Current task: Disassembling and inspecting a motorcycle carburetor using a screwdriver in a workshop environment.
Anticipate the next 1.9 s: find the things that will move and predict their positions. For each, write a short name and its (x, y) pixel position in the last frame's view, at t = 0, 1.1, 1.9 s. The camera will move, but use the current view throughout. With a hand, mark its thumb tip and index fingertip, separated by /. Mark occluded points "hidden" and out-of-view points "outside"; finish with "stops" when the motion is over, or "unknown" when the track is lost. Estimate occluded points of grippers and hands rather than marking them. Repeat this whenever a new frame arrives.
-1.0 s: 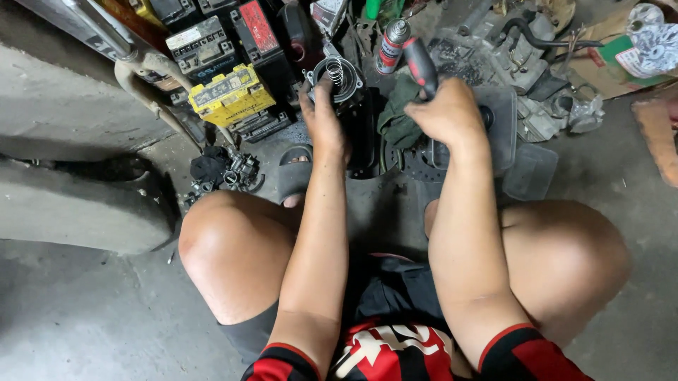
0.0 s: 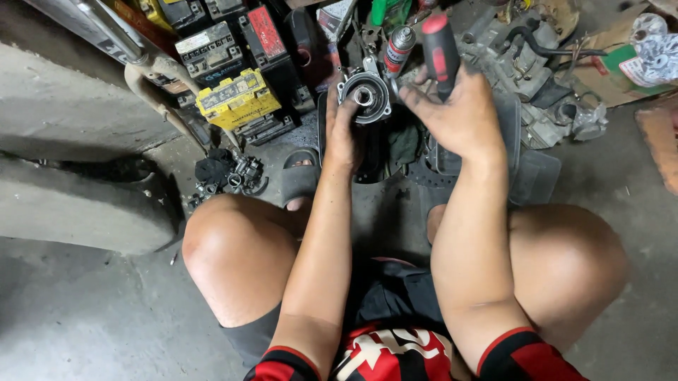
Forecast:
metal carburetor body: (364, 97) (372, 99) (324, 90)
red and black screwdriver: (441, 55) (450, 56) (379, 98)
metal coil spring: (363, 96) (394, 100) (371, 145)
left hand: (352, 103)/(348, 72) (366, 98)/(350, 78) (312, 88)/(295, 83)
right hand: (407, 94)/(422, 79) (408, 84)/(413, 72) (373, 127)/(382, 127)

